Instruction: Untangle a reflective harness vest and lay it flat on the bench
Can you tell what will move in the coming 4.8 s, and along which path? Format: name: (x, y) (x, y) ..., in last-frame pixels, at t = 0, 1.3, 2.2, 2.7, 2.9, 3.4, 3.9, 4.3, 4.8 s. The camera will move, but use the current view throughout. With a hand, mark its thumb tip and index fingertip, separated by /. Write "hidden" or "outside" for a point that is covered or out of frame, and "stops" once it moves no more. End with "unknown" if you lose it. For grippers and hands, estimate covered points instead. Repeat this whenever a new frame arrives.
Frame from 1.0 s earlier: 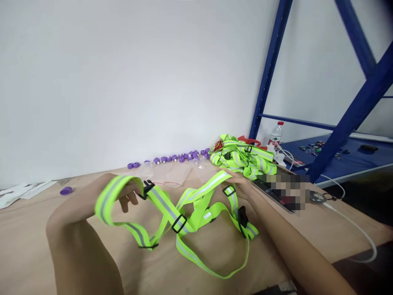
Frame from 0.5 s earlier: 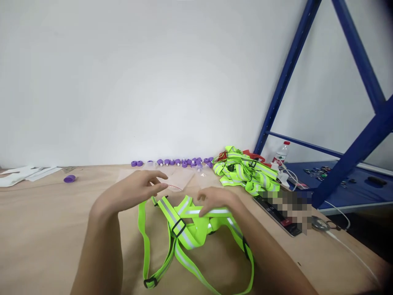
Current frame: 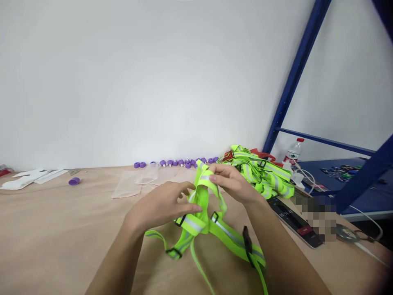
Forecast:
neon yellow reflective harness vest: (201, 215) (226, 211) (228, 212) (216, 219) (204, 207) (207, 190) (188, 199) (198, 197) (220, 215)
left hand: (200, 205)/(195, 193) (216, 219)/(200, 221) (217, 198)/(218, 176) (218, 205)/(221, 195) (192, 180)/(192, 180) (164, 169)/(157, 153) (132, 144)/(129, 138) (156, 148)/(155, 152) (214, 198)/(211, 197)
right hand: (208, 177)/(210, 183) (262, 147)/(260, 158) (251, 166)/(261, 185) (257, 171)/(261, 185) (242, 168)/(251, 184) (235, 153)/(233, 157) (225, 166)/(227, 179) (248, 158)/(248, 174) (225, 188)/(211, 148)

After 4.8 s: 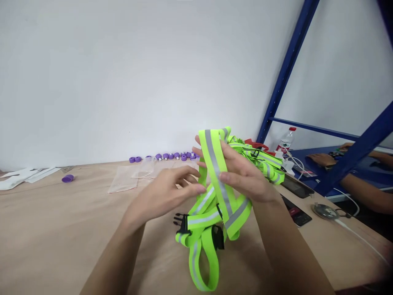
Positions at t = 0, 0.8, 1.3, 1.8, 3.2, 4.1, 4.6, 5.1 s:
neon yellow reflective harness vest: (212, 201) (191, 203) (161, 202) (181, 188) (228, 182) (218, 189) (221, 193) (189, 195)
left hand: (206, 186)/(205, 185) (169, 142)/(173, 144) (116, 130)/(128, 119) unknown
right hand: (216, 175)/(202, 137) (194, 187)/(197, 190) (186, 190)/(188, 186) (261, 131)/(266, 128) (303, 131)/(313, 129) (313, 130)/(331, 126) (279, 133)/(286, 127) (236, 171)/(235, 173)

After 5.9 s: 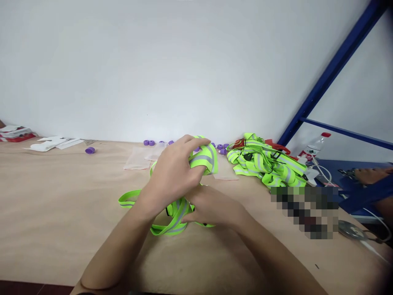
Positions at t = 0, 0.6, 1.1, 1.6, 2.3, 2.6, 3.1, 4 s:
neon yellow reflective harness vest: (177, 205) (190, 183) (219, 186) (216, 190) (203, 218) (207, 216) (207, 211) (216, 203)
left hand: (192, 165)/(211, 144) (162, 131)/(167, 127) (151, 123)/(153, 142) (156, 120)/(157, 141) (197, 139)/(195, 148) (203, 142)/(200, 149) (199, 148)/(196, 148) (201, 178)/(198, 161)
right hand: (183, 214)/(173, 197) (224, 174)/(222, 176) (301, 128)/(306, 128) unknown

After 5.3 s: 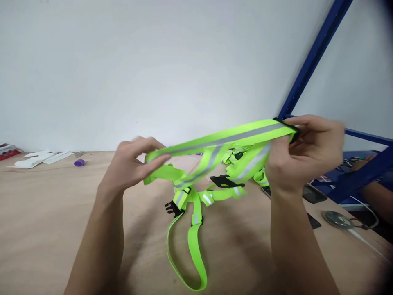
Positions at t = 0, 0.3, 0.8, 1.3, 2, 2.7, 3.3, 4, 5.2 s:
neon yellow reflective harness vest: (203, 174) (213, 182) (198, 165) (185, 178) (173, 194) (206, 202) (211, 195) (190, 177) (221, 161)
left hand: (168, 157)/(162, 158) (168, 177)/(166, 178) (142, 135)/(147, 140) (127, 116)/(132, 134) (179, 141)/(175, 144) (205, 180)/(200, 187) (194, 165)/(194, 163) (140, 140)/(147, 127) unknown
right hand: (282, 130)/(279, 123) (315, 127)/(319, 122) (274, 129)/(276, 122) (236, 165)/(232, 167) (176, 214)/(175, 191) (200, 163)/(208, 165) (250, 127)/(249, 137) (231, 145)/(236, 154) outside/(371, 99)

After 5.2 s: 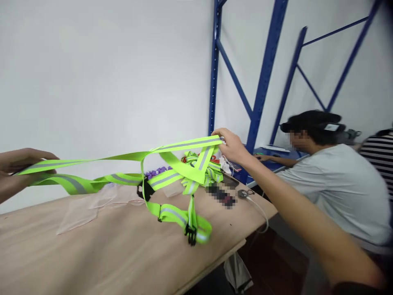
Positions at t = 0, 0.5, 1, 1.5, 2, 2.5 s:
neon yellow reflective harness vest: (161, 179) (163, 191) (144, 239) (150, 234) (156, 230) (161, 228)
right hand: (218, 144)/(210, 138) (201, 149)/(202, 150) (171, 196)/(167, 187) (206, 221)/(199, 212) (215, 200)/(216, 191) (200, 189)/(200, 180)

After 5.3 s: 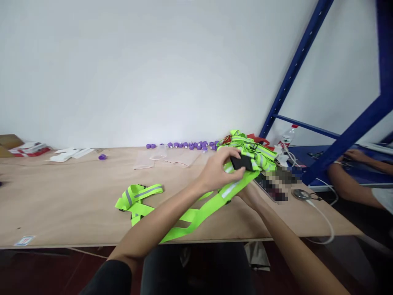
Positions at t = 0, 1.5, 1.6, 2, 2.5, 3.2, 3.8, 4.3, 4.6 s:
neon yellow reflective harness vest: (193, 205) (202, 205) (202, 204) (194, 195) (190, 197) (192, 199) (191, 202) (194, 200) (197, 200)
left hand: (244, 169)/(242, 160) (180, 187)/(180, 187) (182, 184)/(178, 183) (187, 173)/(181, 179) (189, 172)/(185, 171) (212, 177)/(215, 173) (211, 187)/(216, 182) (203, 179)/(210, 175) (198, 175)/(204, 172)
right hand: (230, 183)/(224, 169) (276, 184)/(277, 185) unknown

